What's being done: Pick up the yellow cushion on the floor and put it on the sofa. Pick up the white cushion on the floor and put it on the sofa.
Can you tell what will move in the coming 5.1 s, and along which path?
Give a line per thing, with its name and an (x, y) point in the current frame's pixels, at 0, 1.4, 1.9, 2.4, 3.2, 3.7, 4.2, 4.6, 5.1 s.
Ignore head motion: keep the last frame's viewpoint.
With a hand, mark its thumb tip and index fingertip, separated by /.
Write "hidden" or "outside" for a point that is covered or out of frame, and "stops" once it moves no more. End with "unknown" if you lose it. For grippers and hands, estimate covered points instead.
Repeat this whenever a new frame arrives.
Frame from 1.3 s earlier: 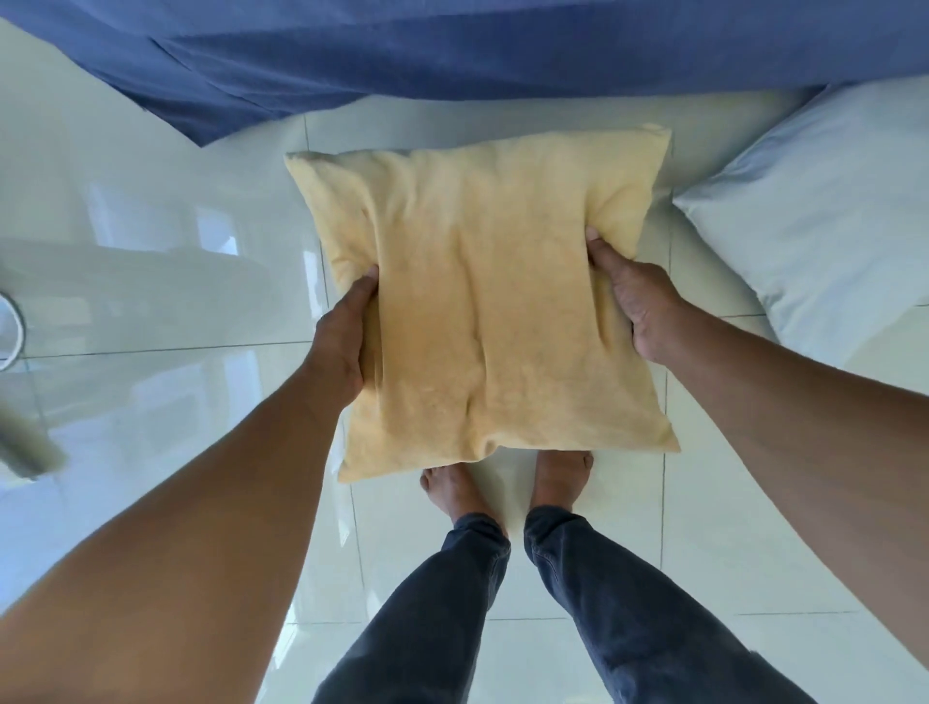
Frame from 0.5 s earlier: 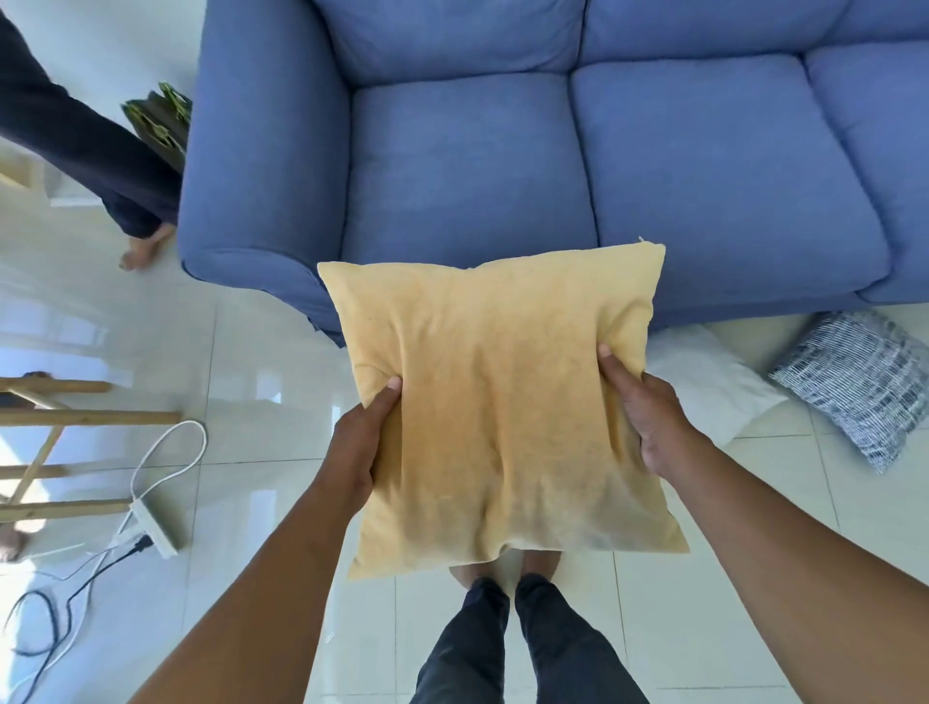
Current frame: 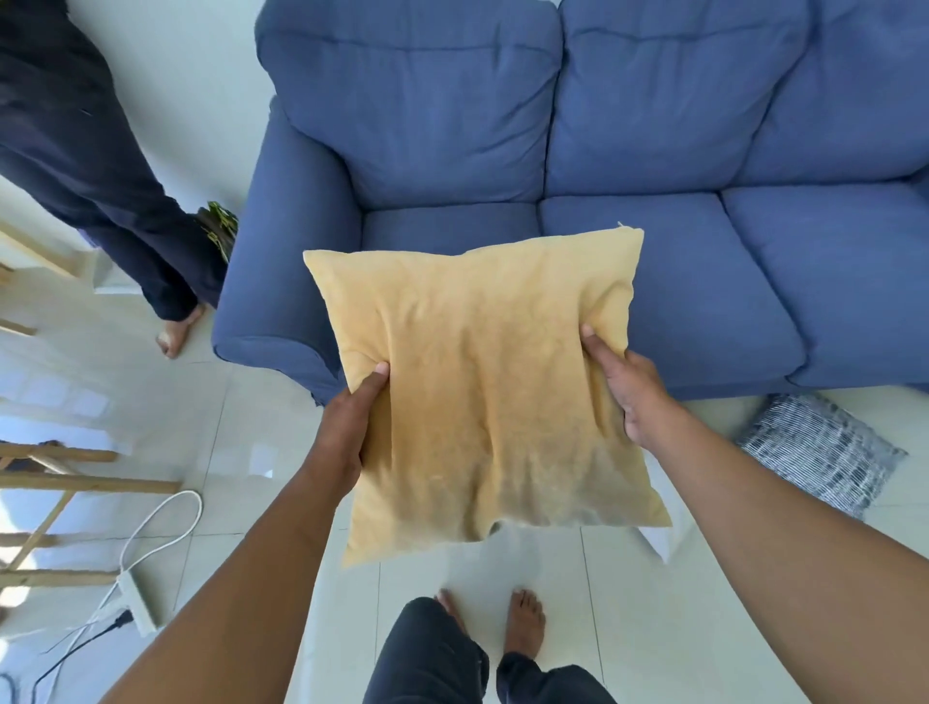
yellow cushion: (486, 392) (466, 234) (455, 201) (454, 205) (453, 188) (441, 196) stops
left hand: (387, 361)/(389, 377) (380, 141)/(381, 144) (384, 134)/(382, 133) (387, 157)/(381, 153) (349, 82)/(349, 84) (391, 114)/(394, 125) (595, 178)/(591, 159) (686, 310)/(685, 272) (744, 374)/(743, 348)
right hand: (578, 323)/(579, 346) (515, 122)/(522, 141) (493, 115)/(499, 114) (487, 144)/(495, 138) (514, 62)/(518, 64) (538, 97)/(553, 107) (653, 215)/(691, 224) (755, 362)/(803, 380) (814, 438)/(854, 467)

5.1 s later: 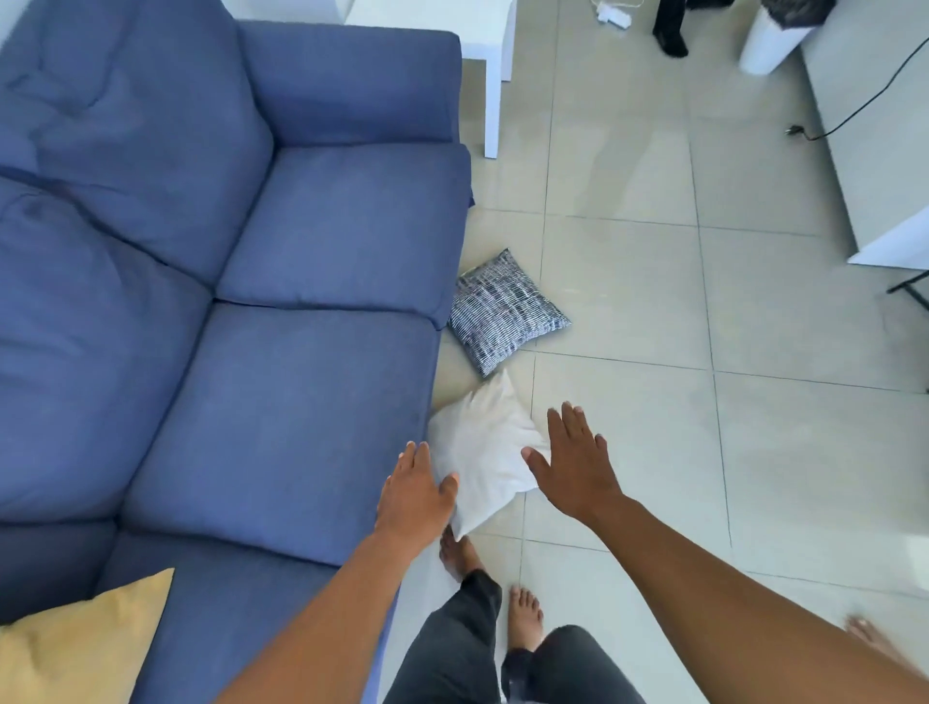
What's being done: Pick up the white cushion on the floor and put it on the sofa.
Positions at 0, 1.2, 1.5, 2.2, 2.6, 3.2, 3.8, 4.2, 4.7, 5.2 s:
white cushion: (486, 447) (485, 443) (500, 441) (516, 383) (498, 365) (365, 348) (241, 365) (205, 366) (171, 378) (157, 377)
left hand: (450, 467)/(417, 439) (448, 436)/(452, 446) (460, 424)/(457, 441) (461, 347)/(458, 365) (428, 327)/(429, 338) (254, 338)/(261, 343) (110, 387)/(119, 391) (120, 399)/(109, 409) (111, 418)/(90, 426) (38, 425)/(33, 429)
right hand: (530, 441)/(556, 407) (502, 410)/(514, 420) (516, 401)/(521, 411) (565, 321)/(569, 343) (546, 286)/(550, 307) (359, 254)/(380, 266) (184, 264)/(218, 274) (171, 287)/(178, 276) (163, 317)/(164, 304) (114, 276)/(117, 273)

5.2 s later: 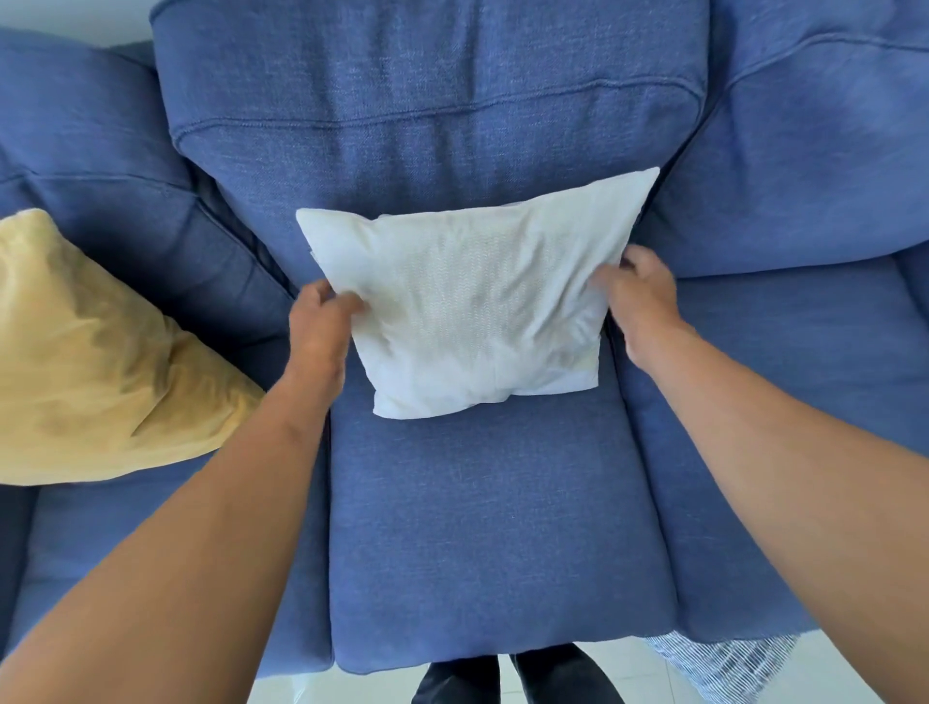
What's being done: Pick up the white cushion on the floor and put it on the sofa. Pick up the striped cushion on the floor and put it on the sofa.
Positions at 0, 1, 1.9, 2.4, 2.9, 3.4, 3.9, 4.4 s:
black and white striped cushion: (726, 665) (726, 665) (726, 665) (726, 665) (726, 665) (726, 665) (731, 612) (772, 673)
left hand: (358, 297)/(355, 284) (334, 299)/(330, 313) (797, 582)/(772, 497) outside outside (821, 677)/(791, 635) (706, 575)/(668, 552) (748, 622)/(739, 629)
right hand: (593, 266)/(598, 252) (631, 237)/(637, 235) (913, 642)/outside outside outside outside (778, 630)/(787, 640) (853, 696)/(809, 694)

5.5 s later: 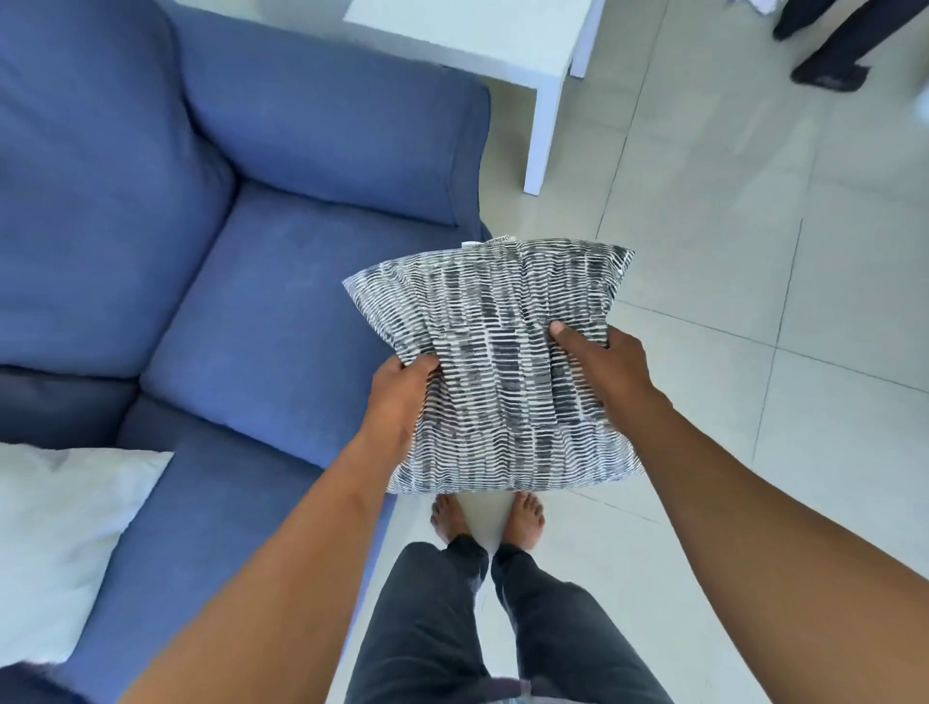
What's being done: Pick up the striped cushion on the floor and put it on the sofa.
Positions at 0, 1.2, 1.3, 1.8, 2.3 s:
black and white striped cushion: (501, 366) (178, 240) (168, 240) (121, 217) (116, 217)
left hand: (436, 357)/(443, 354) (122, 287)/(122, 286) (115, 286)/(109, 287) (97, 275)/(72, 271) (43, 282)/(31, 281)
right hand: (552, 324)/(560, 332) (212, 201)/(199, 177) (202, 198)/(186, 175) (166, 177)/(143, 154) (109, 119)/(114, 116)

